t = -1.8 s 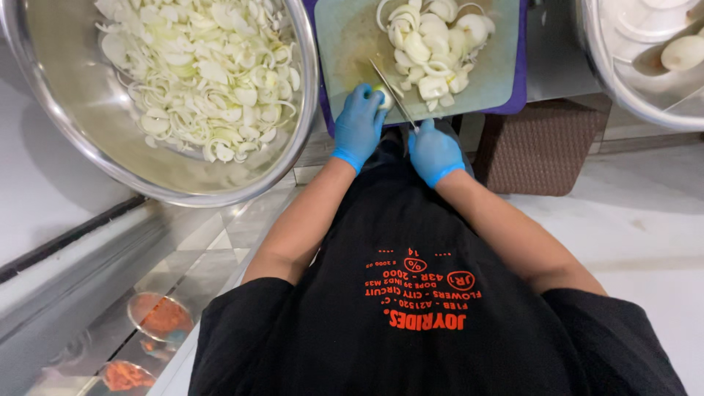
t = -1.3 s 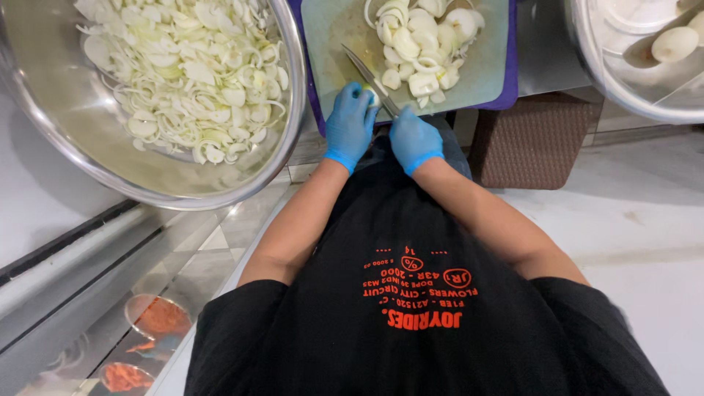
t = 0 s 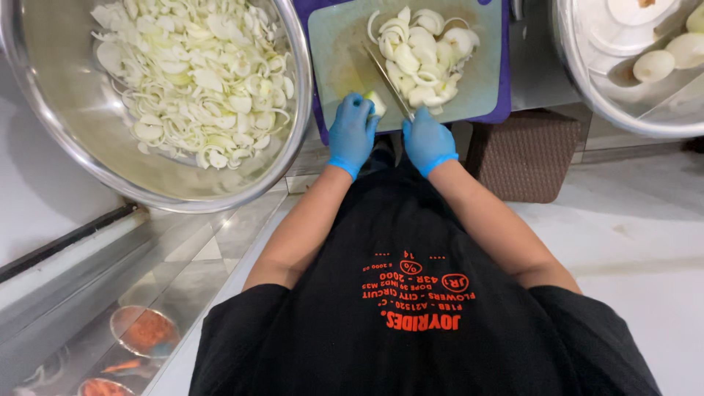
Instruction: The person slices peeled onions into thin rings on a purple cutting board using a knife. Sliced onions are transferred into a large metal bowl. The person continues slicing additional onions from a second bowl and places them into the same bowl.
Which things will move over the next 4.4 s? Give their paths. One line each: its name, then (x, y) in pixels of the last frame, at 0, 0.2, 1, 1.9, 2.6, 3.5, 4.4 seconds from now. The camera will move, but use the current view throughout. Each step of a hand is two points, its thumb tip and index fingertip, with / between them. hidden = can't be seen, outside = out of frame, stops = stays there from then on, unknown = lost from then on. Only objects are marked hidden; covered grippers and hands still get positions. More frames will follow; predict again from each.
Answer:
kitchen knife: (393, 86) (375, 108) (377, 113) (382, 96) (381, 110) (376, 115) (383, 105)
right hand: (404, 124)/(418, 120) (398, 142)/(411, 138) (395, 143)/(408, 143) (394, 127)/(407, 126) (396, 140)/(410, 139) (397, 147)/(410, 146) (396, 136)/(409, 136)

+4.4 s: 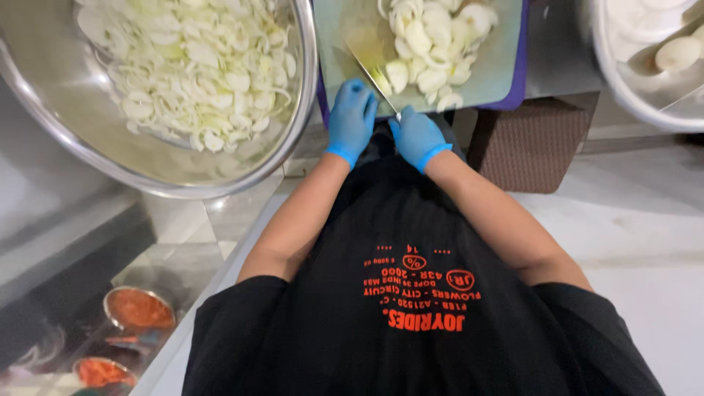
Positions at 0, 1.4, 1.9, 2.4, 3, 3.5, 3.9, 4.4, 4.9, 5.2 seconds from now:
kitchen knife: (377, 87) (368, 98) (375, 94) (388, 93) (444, 36) (465, 64) (455, 130) (407, 135) (400, 84) (384, 75)
peeled onion half: (377, 82) (372, 83) (377, 81) (388, 74) (393, 61) hidden hidden hidden hidden hidden
peeled onion half: hidden hidden hidden hidden outside outside outside (374, 15) (347, 70) (362, 73)
left hand: (376, 103)/(369, 97) (366, 102)/(358, 98) (369, 99)/(361, 93) (373, 86)/(364, 85) (394, 80)/(382, 72) outside outside (396, 29)/outside (355, 91)/(325, 54) (369, 88)/(360, 61)
right hand: (393, 119)/(406, 120) (393, 133)/(408, 130) (395, 130)/(411, 128) (407, 131)/(418, 126) (415, 100)/(441, 95) (437, 116)/(447, 120) (449, 165)/(455, 169) (419, 152)/(428, 149) (415, 124)/(428, 121) (407, 117)/(417, 111)

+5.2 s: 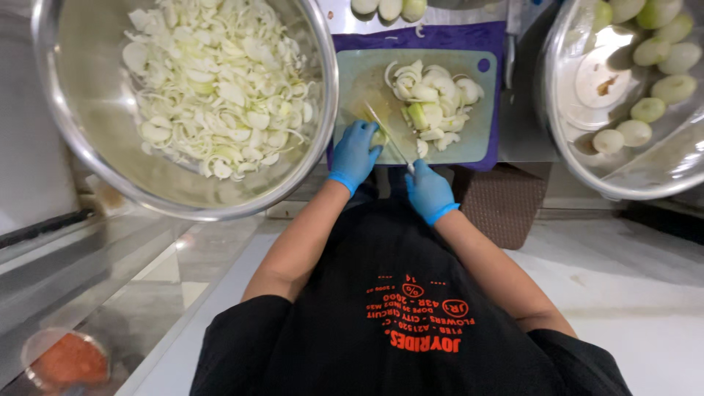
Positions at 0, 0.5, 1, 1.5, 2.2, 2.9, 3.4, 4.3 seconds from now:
kitchen knife: (392, 140) (389, 127) (378, 141) (379, 152) (370, 135) (376, 148) (389, 146) (399, 147)
left hand: (379, 148)/(375, 127) (377, 150)/(376, 130) (371, 151)/(369, 134) (365, 151)/(364, 133) (367, 153)/(364, 137) (369, 150)/(365, 137) (372, 148)/(366, 136) (375, 136)/(365, 121)
right hand: (407, 175)/(415, 171) (399, 164)/(407, 163) (395, 177)/(405, 172) (392, 175)/(400, 173) (389, 167)/(398, 164) (394, 181)/(404, 178) (403, 180)/(412, 178) (415, 182)/(424, 179)

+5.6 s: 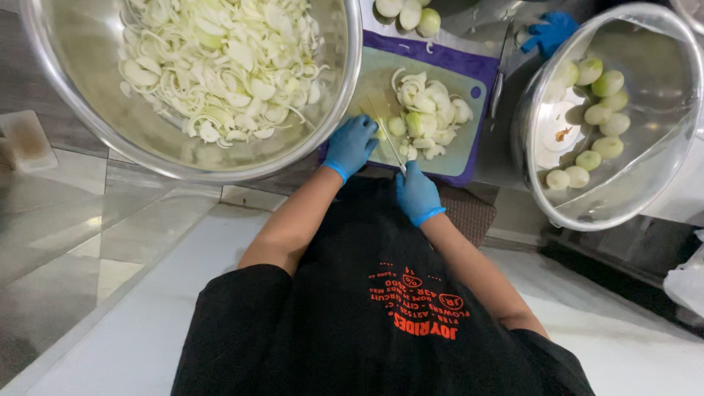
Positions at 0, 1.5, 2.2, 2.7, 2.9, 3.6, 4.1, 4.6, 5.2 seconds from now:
kitchen knife: (392, 146) (384, 151) (376, 140) (374, 139) (379, 133) (378, 149) (378, 134) (382, 145) (373, 143)
left hand: (377, 142)/(374, 130) (376, 149)/(373, 137) (373, 149)/(370, 139) (373, 147)/(370, 140) (374, 144)/(369, 138) (373, 148)/(366, 140) (369, 147)/(365, 142) stops
right hand: (398, 173)/(407, 170) (392, 183)/(404, 180) (386, 174)/(393, 173) (389, 174)/(399, 170) (387, 171)/(398, 170) (388, 177)/(400, 175) (385, 171)/(394, 170) (394, 180)/(405, 181) (384, 181)/(396, 181)

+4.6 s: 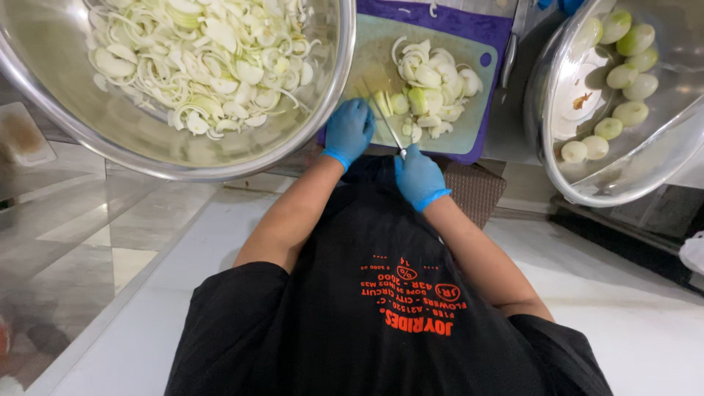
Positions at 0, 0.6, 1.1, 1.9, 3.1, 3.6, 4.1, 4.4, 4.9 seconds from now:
kitchen knife: (386, 120) (376, 118) (375, 121) (372, 103) (395, 113) (389, 142) (371, 148) (377, 137) (380, 135)
peeled onion half: (380, 105) (378, 108) (379, 108) (380, 104) (397, 97) hidden hidden hidden hidden
peeled onion half: hidden hidden hidden hidden outside (365, 33) (357, 88) (353, 117) (364, 128)
left hand: (372, 120)/(366, 116) (370, 125)/(364, 119) (370, 121)/(364, 114) (364, 115)/(360, 112) (386, 84)/(381, 81) outside outside (356, 120)/(348, 109) (368, 137)/(365, 120)
right hand: (399, 157)/(412, 157) (389, 158)/(402, 157) (389, 159)/(401, 158) (379, 142)/(389, 143) (402, 151)/(410, 153) (397, 169)/(407, 165) (391, 176)/(400, 175) (392, 171)/(400, 170) (389, 160)/(398, 158)

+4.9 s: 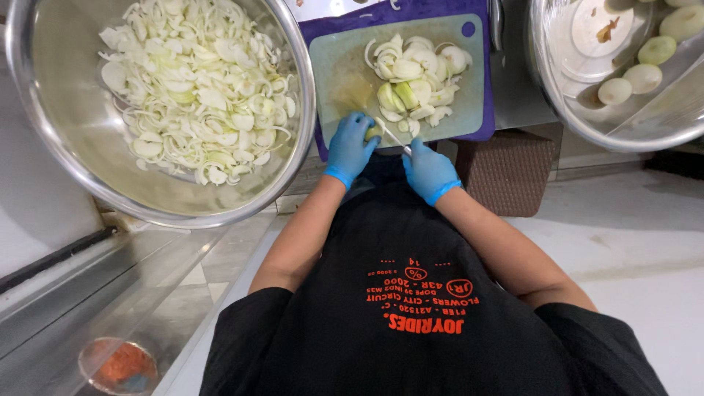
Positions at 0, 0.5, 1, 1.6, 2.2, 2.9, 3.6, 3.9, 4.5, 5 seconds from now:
kitchen knife: (391, 133) (392, 132) (391, 134) (388, 123) (389, 132) (383, 128) (376, 127) (375, 130) (377, 132) (379, 121)
peeled onion half: (372, 132) (376, 130) (379, 129) (378, 130) (380, 127) (382, 126) (381, 127) (380, 126) (381, 126) (383, 120)
left hand: (379, 139)/(371, 123) (382, 139)/(375, 125) (383, 140)/(378, 127) (384, 140)/(378, 130) (384, 140)/(378, 134) (382, 143)/(377, 137) (380, 144)/(377, 137) (378, 143)/(375, 139) (377, 141)/(373, 138) (377, 134)/(373, 131)

